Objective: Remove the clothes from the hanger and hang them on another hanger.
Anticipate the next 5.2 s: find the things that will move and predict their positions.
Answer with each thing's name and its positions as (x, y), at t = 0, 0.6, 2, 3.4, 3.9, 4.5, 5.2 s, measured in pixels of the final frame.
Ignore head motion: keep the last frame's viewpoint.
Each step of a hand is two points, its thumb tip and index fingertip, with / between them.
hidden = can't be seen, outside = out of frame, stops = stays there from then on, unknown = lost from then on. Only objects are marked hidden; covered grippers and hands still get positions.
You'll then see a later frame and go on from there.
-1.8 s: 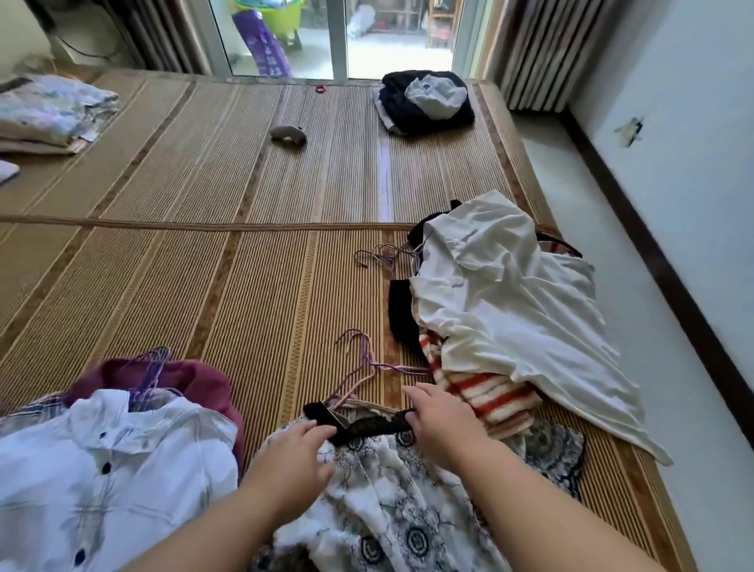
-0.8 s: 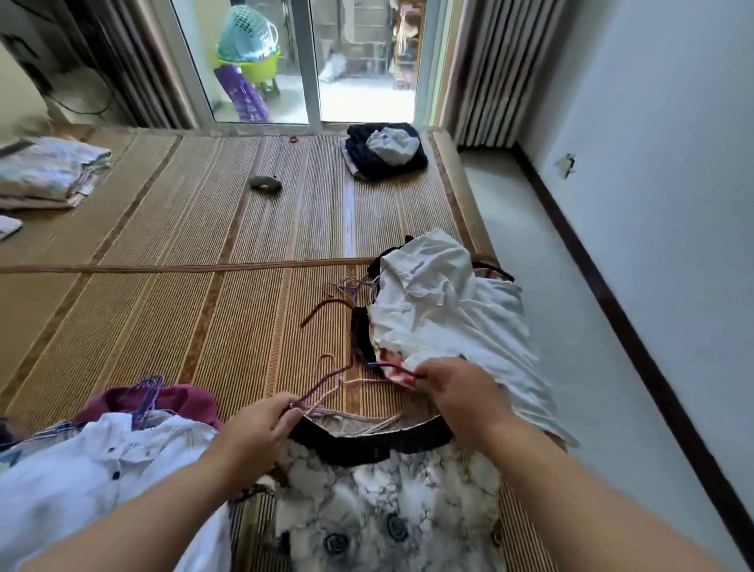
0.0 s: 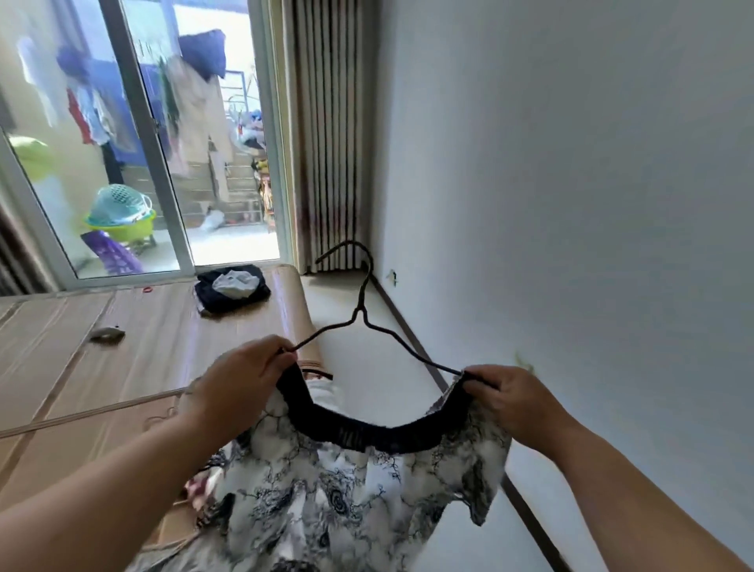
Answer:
black-and-white floral blouse on purple hanger: (348, 495) (520, 459) (330, 343) (264, 413) stops
left hand: (290, 353)/(295, 355) (457, 338)/(454, 341) (274, 327)/(277, 331) (234, 409)/(210, 409) (270, 461)/(238, 466) outside outside
right hand: (463, 384)/(452, 392) (582, 333)/(568, 329) (308, 280)/(304, 285) (252, 365)/(226, 358) (271, 415)/(239, 409) (179, 528)/(153, 527) (161, 509)/(130, 511)

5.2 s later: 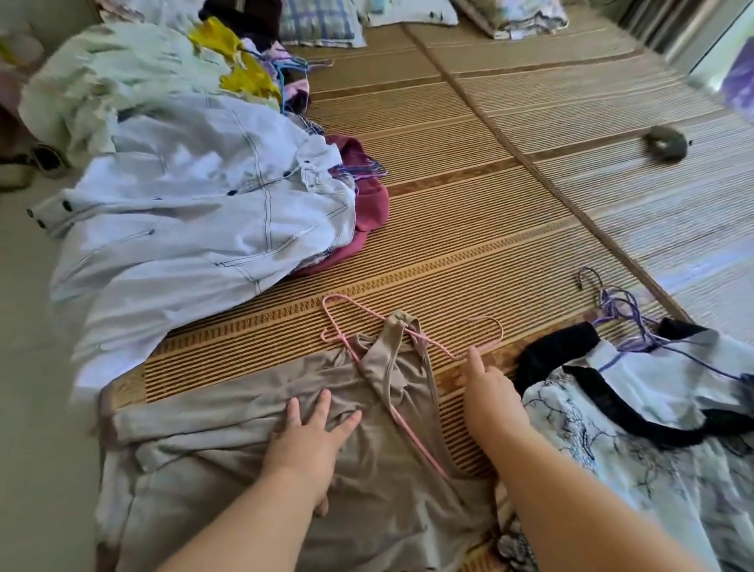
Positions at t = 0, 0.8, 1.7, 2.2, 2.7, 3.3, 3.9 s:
taupe tank top on pink hanger: (318, 460) outside hidden hidden hidden hidden outside
left hand: (316, 499)/(356, 402) (308, 539)/(259, 347) unknown
right hand: (485, 384)/(471, 335) (592, 462)/(587, 458) unknown

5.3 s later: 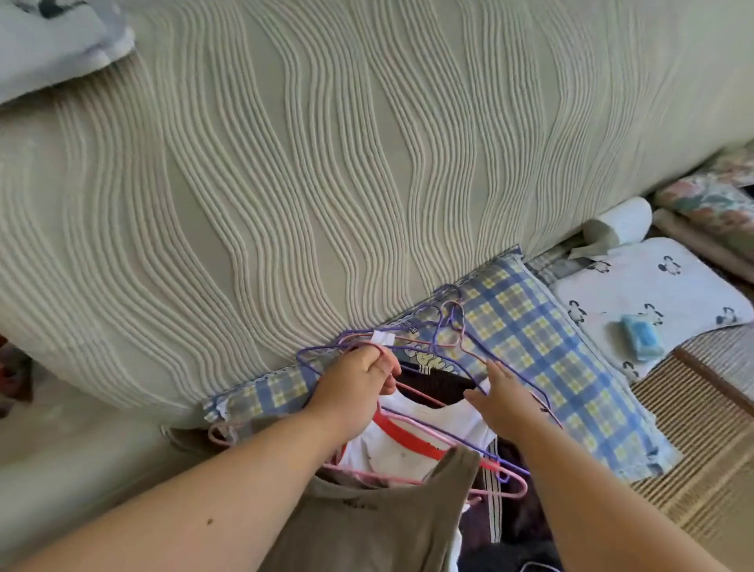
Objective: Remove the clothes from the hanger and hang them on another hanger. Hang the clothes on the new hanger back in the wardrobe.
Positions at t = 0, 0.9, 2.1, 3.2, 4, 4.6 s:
taupe tank top on pink hanger: (371, 525) (357, 538) hidden hidden hidden hidden
bunch of white and red-trimmed tops on hangers: (412, 439) (431, 457) hidden hidden hidden hidden
right hand: (465, 385)/(485, 358) (454, 397)/(464, 414) unknown

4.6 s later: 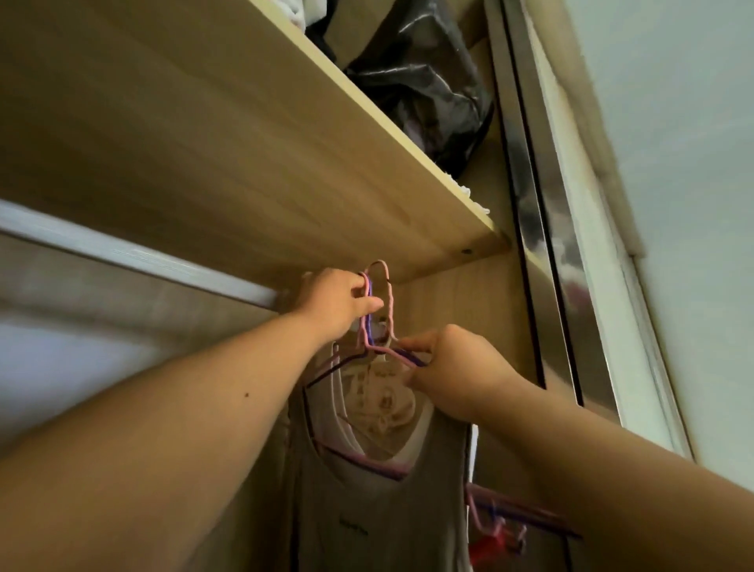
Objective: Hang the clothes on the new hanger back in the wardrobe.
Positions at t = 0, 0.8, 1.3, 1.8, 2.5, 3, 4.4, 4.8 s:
taupe tank top on pink hanger: (377, 519) (337, 500) (341, 528) outside stops
bunch of white and red-trimmed tops on hangers: (401, 454) (379, 464) (417, 524) outside stops
left hand: (384, 298)/(367, 300) (363, 349)/(354, 311) (378, 358)/(364, 311) outside unknown
right hand: (400, 364)/(383, 352) (367, 393)/(358, 393) (380, 419)/(389, 342) outside unknown

